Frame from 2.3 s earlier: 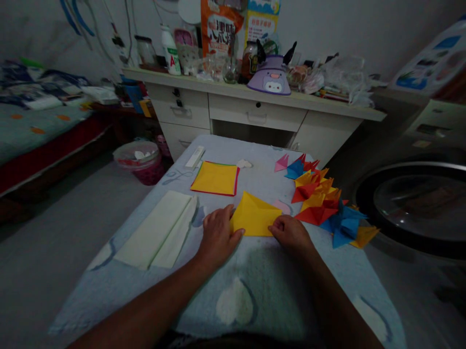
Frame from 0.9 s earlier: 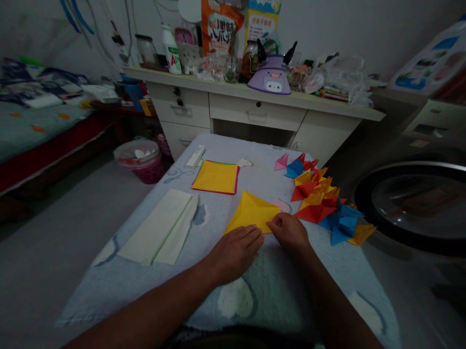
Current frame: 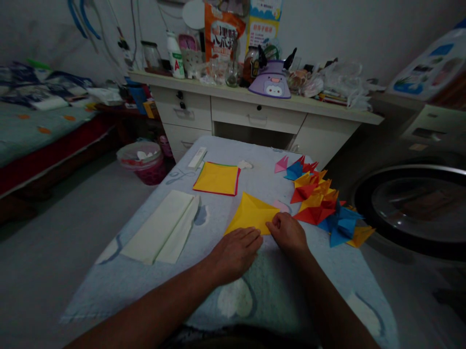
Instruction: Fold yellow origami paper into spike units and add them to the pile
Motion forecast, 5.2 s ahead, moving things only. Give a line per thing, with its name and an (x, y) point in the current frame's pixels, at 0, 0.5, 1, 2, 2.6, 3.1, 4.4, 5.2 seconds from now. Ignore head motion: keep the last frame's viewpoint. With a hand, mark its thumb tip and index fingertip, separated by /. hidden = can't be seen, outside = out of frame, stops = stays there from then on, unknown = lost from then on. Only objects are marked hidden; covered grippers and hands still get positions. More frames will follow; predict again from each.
left hand: (256, 252)/(265, 240) (255, 250)/(263, 241) (238, 257)/(241, 246) (230, 261)/(238, 246) (243, 259)/(249, 241) (250, 259)/(251, 238) (247, 259)/(251, 240) (261, 229)/(267, 213)
right hand: (270, 222)/(273, 226) (262, 227)/(257, 227) (251, 229)/(258, 225) (245, 229)/(258, 224) (250, 230)/(261, 224) (266, 230)/(274, 221) (275, 228)/(272, 221) (271, 227)/(272, 225)

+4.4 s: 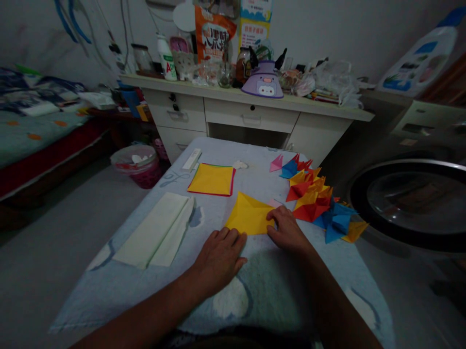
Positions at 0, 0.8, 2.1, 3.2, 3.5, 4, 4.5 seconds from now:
left hand: (243, 259)/(247, 240) (257, 229)/(262, 212) (233, 231)/(238, 229) (234, 224)/(233, 226) (234, 229)/(233, 228) (234, 234)/(234, 235) (235, 230)/(234, 232)
right hand: (271, 227)/(268, 220) (266, 226)/(267, 224) (273, 232)/(262, 229) (267, 224)/(275, 229) (269, 228)/(275, 228) (275, 238)/(272, 235) (270, 228)/(276, 232)

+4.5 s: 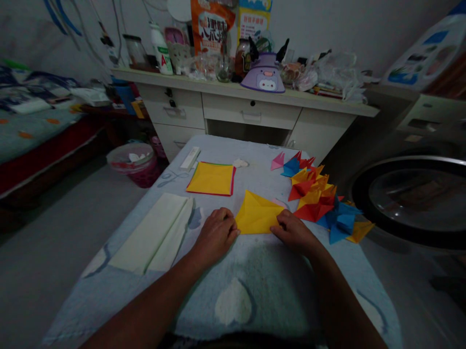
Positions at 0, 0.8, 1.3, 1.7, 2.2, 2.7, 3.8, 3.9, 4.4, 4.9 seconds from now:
left hand: (236, 231)/(236, 233) (237, 228)/(234, 232) (250, 238)/(254, 231) (261, 260)/(267, 237) (261, 261)/(268, 238) (263, 260)/(268, 238) (241, 264)/(245, 242) (237, 262)/(242, 240) (232, 236)/(231, 231) (229, 230)/(230, 231)
right hand: (272, 228)/(278, 232) (273, 223)/(277, 229) (272, 223)/(277, 229) (272, 223)/(277, 229) (273, 223)/(276, 222) (278, 217)/(275, 215) (252, 231)/(259, 223) (251, 231)/(259, 224) stops

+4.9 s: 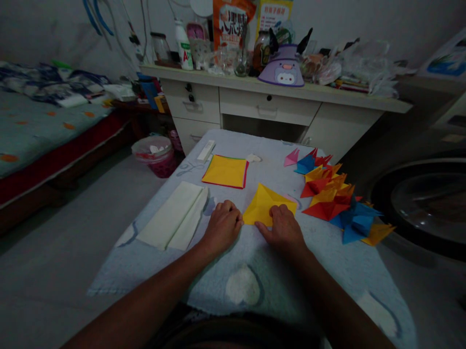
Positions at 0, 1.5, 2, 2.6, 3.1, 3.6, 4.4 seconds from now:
left hand: (240, 221)/(241, 222) (239, 222)/(238, 216) (251, 221)/(244, 210) (247, 222)/(245, 210) (244, 222)/(245, 210) (238, 225)/(243, 207) (269, 220)/(276, 209)
right hand: (258, 221)/(270, 216) (257, 222)/(267, 214) (257, 221)/(267, 213) (277, 222)/(286, 207) (290, 225)/(292, 206) (296, 220)/(291, 211) (277, 218)/(278, 217)

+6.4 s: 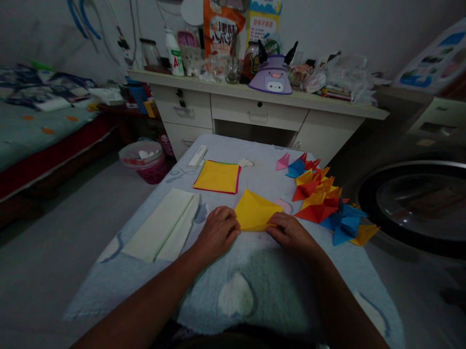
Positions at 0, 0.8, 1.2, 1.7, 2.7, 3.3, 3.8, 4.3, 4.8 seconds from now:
left hand: (237, 230)/(239, 231) (239, 235)/(234, 233) (236, 231)/(234, 231) (235, 236)/(240, 224) (235, 227)/(241, 218) (252, 245)/(259, 237) (253, 246)/(259, 237) (240, 248)/(245, 235) (229, 248)/(228, 233)
right hand: (268, 229)/(267, 232) (271, 240)/(271, 235) (270, 229)/(274, 232) (271, 238)/(269, 234) (266, 226)/(274, 231) (268, 225)/(273, 227) (265, 225)/(260, 223) (256, 227)/(257, 225) (247, 226)/(258, 224)

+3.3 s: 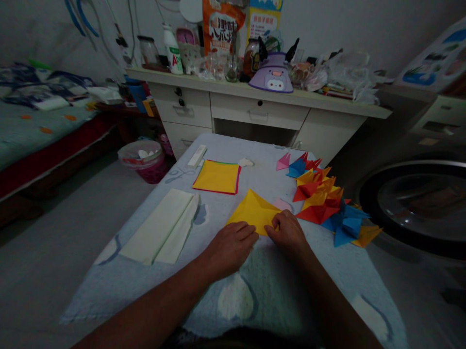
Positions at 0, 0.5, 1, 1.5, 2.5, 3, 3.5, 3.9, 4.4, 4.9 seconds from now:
left hand: (252, 246)/(259, 238) (253, 247)/(259, 238) (240, 249)/(245, 236) (229, 249)/(228, 234) (238, 247)/(240, 237) (238, 246)/(240, 238) (237, 245)/(241, 238) (229, 240)/(236, 222) (229, 239)/(237, 221) (229, 232)/(238, 223)
right hand: (268, 226)/(274, 227) (265, 226)/(260, 224) (256, 228)/(257, 226) (248, 227)/(258, 225) (266, 229)/(277, 215) (279, 235)/(280, 217) (287, 232)/(282, 216) (279, 222)/(277, 216) (275, 228)/(272, 226) (284, 228)/(282, 228)

